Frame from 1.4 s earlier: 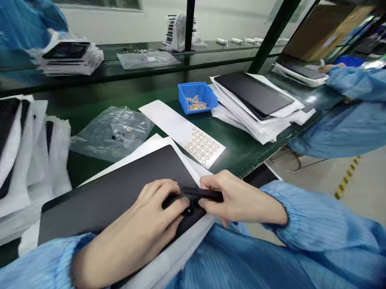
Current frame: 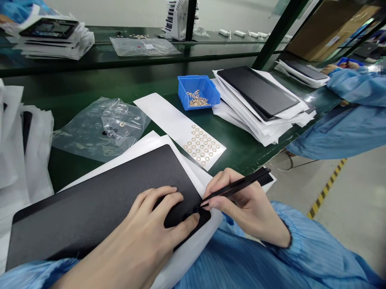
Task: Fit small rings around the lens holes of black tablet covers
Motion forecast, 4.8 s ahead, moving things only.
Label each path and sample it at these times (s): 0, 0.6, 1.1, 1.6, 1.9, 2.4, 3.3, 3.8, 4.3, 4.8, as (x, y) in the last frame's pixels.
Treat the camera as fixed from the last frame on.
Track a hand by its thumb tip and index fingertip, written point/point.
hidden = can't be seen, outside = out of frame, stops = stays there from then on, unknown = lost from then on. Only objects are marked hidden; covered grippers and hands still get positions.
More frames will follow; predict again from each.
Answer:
black tweezers: (236, 186) (237, 187) (237, 187) (183, 110) (86, 101) (114, 93) (176, 103) (167, 113) (204, 100) (206, 114)
black tablet cover with foam sheet: (115, 210) (114, 211) (114, 212) (133, 208) (142, 212) (140, 213) (119, 181) (26, 176) outside outside
left hand: (165, 226)/(200, 212) (168, 226)/(202, 214) (165, 222)/(200, 214) (170, 226)/(195, 228) (180, 229)/(197, 221) (168, 210)/(177, 192) outside unknown
right hand: (207, 198)/(212, 198) (205, 200)/(212, 201) (204, 197)/(210, 200) (147, 129)/(165, 132) (81, 114)/(86, 113) (112, 105)/(125, 112) (154, 108)/(172, 127) (146, 124)/(167, 131) (185, 87)/(191, 115) (191, 115)/(198, 119)

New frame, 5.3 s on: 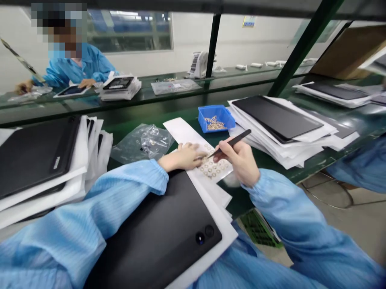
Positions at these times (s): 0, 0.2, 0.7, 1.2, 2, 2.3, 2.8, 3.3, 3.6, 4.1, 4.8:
black tweezers: (230, 144) (241, 198) (238, 203) (236, 203) (235, 202) (237, 202) (241, 203) (255, 215) (254, 215) (253, 221) (235, 106)
black tablet cover with foam sheet: (154, 237) (154, 237) (139, 223) (141, 218) (140, 216) (140, 216) (140, 217) (137, 218) (137, 218) (136, 220) (142, 222)
small tan adhesive ring: (205, 159) (213, 223) (207, 221) (206, 221) (206, 221) (206, 220) (207, 219) (206, 221) (206, 221) (207, 220) hidden
left hand: (200, 160)/(206, 154) (196, 184)/(202, 182) (194, 246)/(203, 244) (192, 246)/(210, 235) (195, 245)/(213, 234) (194, 242)/(213, 233) (197, 245)/(211, 233) (195, 243)/(208, 225) (195, 239)/(207, 224) (192, 249)/(203, 230) (194, 244)/(196, 231)
right hand: (215, 144)/(219, 153) (230, 190)/(231, 202) (227, 199)/(228, 210) (225, 199)/(227, 209) (224, 198)/(227, 208) (224, 198)/(227, 208) (224, 201)/(228, 211) (230, 212)/(231, 212) (229, 212)/(230, 213) (224, 218)/(227, 218) (221, 109)/(226, 113)

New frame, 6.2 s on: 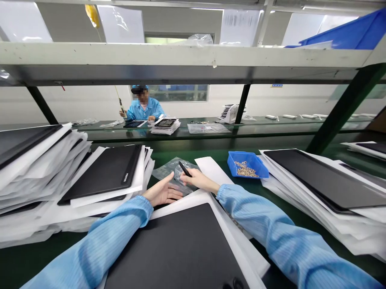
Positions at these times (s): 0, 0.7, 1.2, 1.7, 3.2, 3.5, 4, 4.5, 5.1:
black tweezers: (185, 169) (189, 162) (191, 168) (174, 173) (188, 166) (193, 167) (257, 269) (254, 271) (302, 278)
black tablet cover with foam sheet: (175, 257) (175, 257) (175, 257) (175, 257) (175, 257) (175, 257) (171, 247) stops
small black round lens: hidden hidden hidden hidden hidden (187, 180) (238, 284) (238, 288) (239, 285)
left hand: (179, 176)/(181, 191) (170, 173)/(172, 175) (171, 174)/(172, 175) (173, 174)/(175, 176) (176, 176)/(175, 177) (167, 173)/(164, 170) outside (228, 288)/outside (220, 288)/outside
right hand: (180, 177)/(183, 180) (185, 168)/(186, 167) (188, 170)/(192, 171) (174, 177)/(177, 179) (179, 174)/(184, 178) (187, 180)/(192, 182) (245, 288)/outside outside (274, 258)/outside

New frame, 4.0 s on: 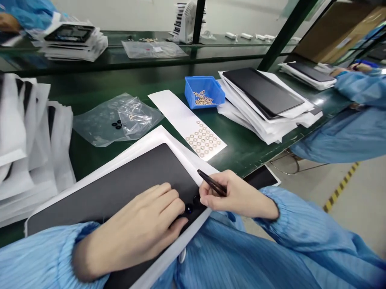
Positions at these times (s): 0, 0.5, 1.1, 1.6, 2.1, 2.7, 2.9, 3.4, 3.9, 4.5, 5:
black tweezers: (212, 183) (210, 184) (250, 178) (234, 183) (236, 185) (247, 165) (164, 101) (105, 100) (169, 118) (163, 110) (198, 102)
black tablet cover with foam sheet: (121, 205) (119, 205) (120, 203) (121, 201) (121, 202) (125, 205) (134, 205) (146, 199) (146, 209) (141, 209) (49, 178)
left hand: (187, 215)/(177, 224) (186, 213)/(175, 224) (180, 214)/(201, 207) (185, 216)/(200, 206) (183, 216)/(200, 207) (185, 219)/(189, 224) (182, 220)/(188, 221) (182, 224)/(190, 216) (135, 152)/(138, 140) (134, 141)/(122, 166) unknown
right hand: (202, 201)/(207, 204) (201, 199)/(206, 202) (229, 173)/(222, 197) (217, 188)/(216, 186) (219, 191)/(218, 191) (229, 170)/(228, 175) (142, 115)/(157, 115) (105, 108)/(102, 107) (161, 127)/(174, 135) (148, 123)/(162, 131) (178, 110)/(189, 126)

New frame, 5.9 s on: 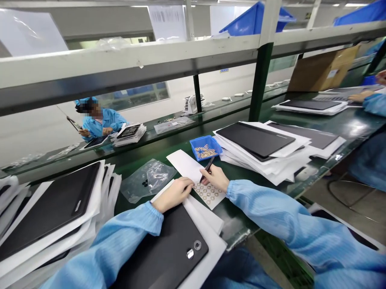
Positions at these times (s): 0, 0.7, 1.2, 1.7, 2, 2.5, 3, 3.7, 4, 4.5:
black tweezers: (207, 167) (208, 168) (218, 216) (219, 220) (217, 220) (218, 219) (219, 219) (225, 223) (226, 225) (227, 231)
left hand: (198, 189)/(197, 189) (196, 194)/(197, 191) (181, 218)/(185, 226) (187, 252)/(197, 255) (187, 252)/(196, 257) (187, 252)/(197, 258) (188, 251)/(197, 258) (186, 257)/(199, 242) (184, 261)/(198, 243) (185, 258)/(194, 250)
right hand: (198, 170)/(204, 172) (199, 171)/(205, 172) (209, 210)/(216, 224) (210, 216)/(214, 229) (209, 216)/(214, 229) (208, 215)/(215, 227) (207, 216)/(214, 229) (212, 223)/(214, 229) (212, 227)/(211, 230) (209, 230)/(209, 233)

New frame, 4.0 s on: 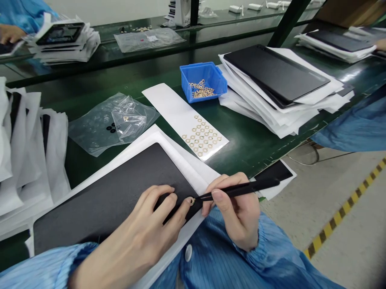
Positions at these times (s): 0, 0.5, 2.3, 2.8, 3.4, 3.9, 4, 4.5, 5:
black tweezers: (238, 189) (240, 197) (117, 120) (115, 127) (110, 120) (114, 110) (112, 104) (175, 162) (203, 181)
clear plastic bag of lenses: (113, 123) (113, 123) (101, 125) (101, 123) (107, 122) (108, 126) (105, 126) (98, 130) (98, 130)
left hand: (174, 222)/(191, 200) (178, 224)/(186, 209) (99, 138)/(99, 140) (105, 124)/(111, 127) (109, 127)/(114, 129) (108, 128)/(111, 129) (106, 129)/(107, 129) (127, 164)/(123, 161) (170, 219)/(177, 217)
right hand: (216, 190)/(215, 195) (211, 193)/(213, 198) (121, 133)/(127, 134) (115, 141)/(121, 135) (109, 129)/(116, 135) (111, 121)/(118, 129) (105, 117)/(114, 126) (171, 182)/(182, 188) (192, 199)/(198, 205)

